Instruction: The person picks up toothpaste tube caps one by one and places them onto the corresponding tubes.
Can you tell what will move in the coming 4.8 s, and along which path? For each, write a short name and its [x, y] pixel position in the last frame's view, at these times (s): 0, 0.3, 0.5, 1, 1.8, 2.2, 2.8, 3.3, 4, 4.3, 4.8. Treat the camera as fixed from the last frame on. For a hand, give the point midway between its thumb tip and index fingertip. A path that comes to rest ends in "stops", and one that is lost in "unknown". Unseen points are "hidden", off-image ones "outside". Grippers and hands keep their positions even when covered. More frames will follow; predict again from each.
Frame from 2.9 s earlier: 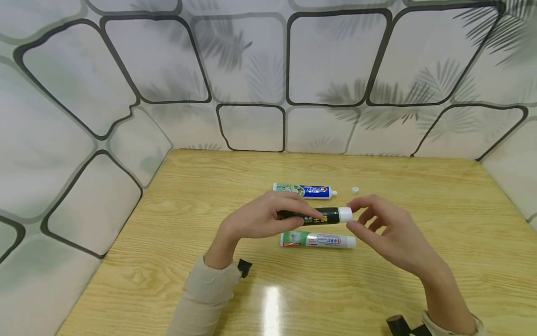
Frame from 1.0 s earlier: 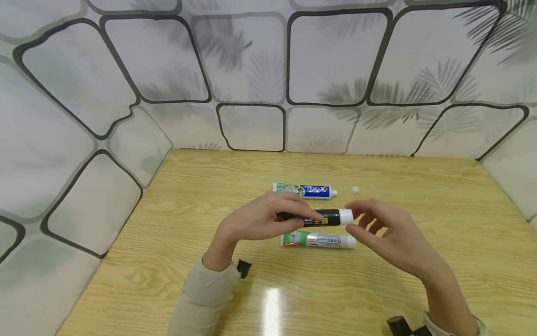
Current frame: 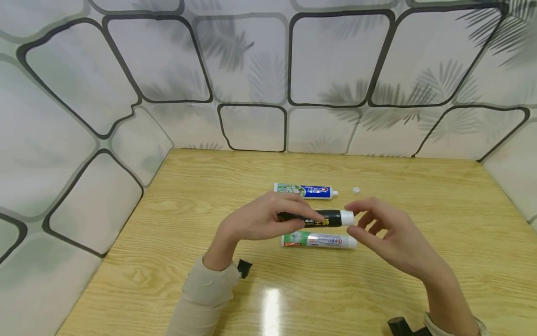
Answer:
black toothpaste tube: [308, 220] [309, 221] [308, 221] [309, 221] [311, 221] [313, 216] [320, 199] [328, 192] [324, 194] [326, 194] [322, 199]
large white toothpaste cap: [347, 217] [347, 218] [347, 218] [348, 219] [350, 218] [355, 209] [377, 197] [388, 194] [372, 195] [370, 196] [362, 202]
left hand: [312, 223] [313, 223] [313, 223] [314, 224] [317, 225] [312, 221] [300, 196] [299, 182] [305, 185] [299, 190] [293, 192]
right hand: [346, 222] [346, 220] [345, 218] [346, 222] [345, 218] [351, 209] [369, 196] [378, 192] [369, 194] [366, 193] [363, 197]

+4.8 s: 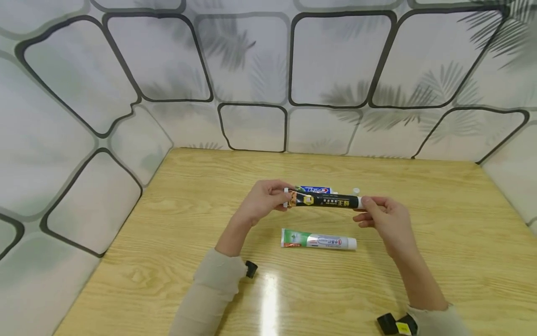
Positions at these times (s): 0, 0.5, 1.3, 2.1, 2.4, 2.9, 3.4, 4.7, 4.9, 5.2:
black toothpaste tube: [322, 200] [318, 203] [316, 213] [323, 214] [334, 210] stops
large white toothpaste cap: [362, 203] [354, 207] [351, 217] stops
blue and green Crest toothpaste tube: [307, 189] [307, 189] [307, 189] [307, 189] [307, 189] [311, 188] [312, 192] [328, 167] [338, 170] [342, 171]
small white toothpaste cap: [356, 191] [356, 191] [356, 191] [356, 191] [356, 191] [356, 191] [357, 191] [377, 178] [378, 181] [374, 184]
left hand: [293, 193] [289, 193] [298, 209] [297, 209] [295, 201] [303, 183] [311, 192] [315, 174] [317, 179] [319, 188]
right hand: [363, 198] [356, 207] [351, 219] [352, 220] [355, 218] [360, 198] [353, 193] [368, 177] [372, 177] [372, 186]

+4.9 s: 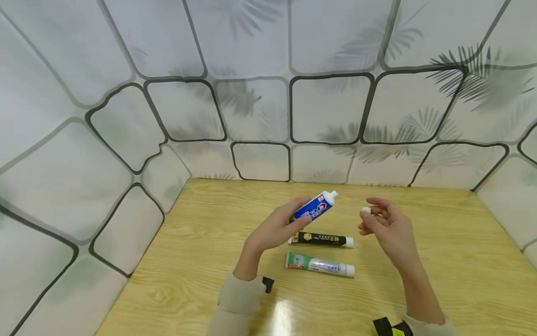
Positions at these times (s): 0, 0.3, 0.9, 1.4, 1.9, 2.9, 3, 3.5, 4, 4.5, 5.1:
blue and green Crest toothpaste tube: [307, 213] [306, 221] [310, 227] [313, 232] [312, 233] [312, 238] [312, 238] [312, 239] [315, 242] [319, 246] [320, 243]
small white toothpaste cap: [366, 211] [361, 214] [362, 217] [362, 218] [357, 223] [353, 229] [353, 229] [352, 229] [355, 230] [359, 227] [360, 233]
left hand: [314, 209] [315, 217] [320, 224] [320, 232] [320, 235] [318, 238] [319, 238] [318, 239] [323, 239] [328, 235] [331, 242]
right hand: [361, 207] [361, 216] [363, 218] [363, 220] [359, 225] [353, 231] [353, 231] [353, 232] [355, 232] [359, 229] [360, 229]

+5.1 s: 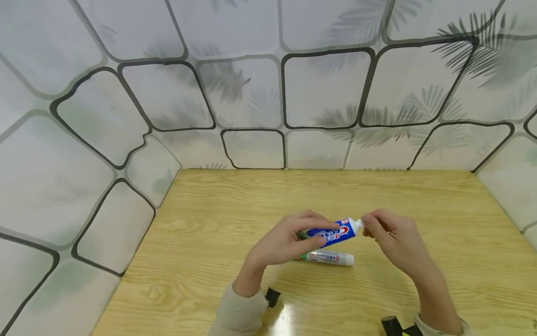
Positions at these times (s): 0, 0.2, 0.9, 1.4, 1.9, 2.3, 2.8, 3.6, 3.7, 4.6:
blue and green Crest toothpaste tube: [319, 237] [317, 235] [313, 237] [313, 237] [313, 237] [313, 237] [312, 238] [312, 238] [312, 239] [325, 204]
small white toothpaste cap: [361, 224] [358, 220] [357, 225] [355, 226] [355, 226] [355, 226] [353, 227] [354, 226] [357, 225] [381, 213]
left hand: [331, 235] [329, 233] [323, 236] [322, 236] [321, 237] [321, 237] [320, 237] [319, 238] [319, 241] [288, 187]
right hand: [360, 220] [359, 215] [354, 223] [356, 227] [354, 227] [353, 226] [351, 227] [350, 223] [353, 221] [377, 209]

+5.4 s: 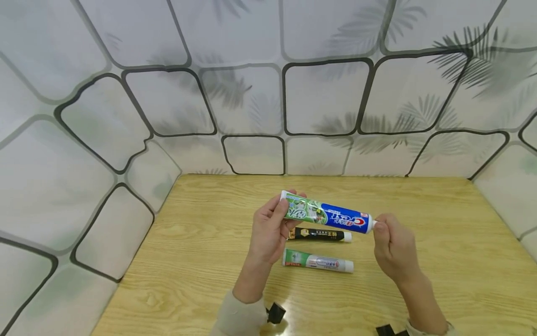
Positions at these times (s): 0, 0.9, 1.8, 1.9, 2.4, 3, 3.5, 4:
blue and green Crest toothpaste tube: [325, 214] [325, 210] [317, 206] stops
small white toothpaste cap: [375, 224] [373, 218] [354, 209] [353, 209] [348, 214] [348, 217] [348, 214] [348, 211]
left hand: [291, 194] [293, 196] [290, 198] [291, 198] [286, 206] [289, 209] [293, 202] [295, 200]
right hand: [376, 226] [375, 222] [353, 209] [352, 210] [348, 216] [348, 221] [348, 217] [351, 212]

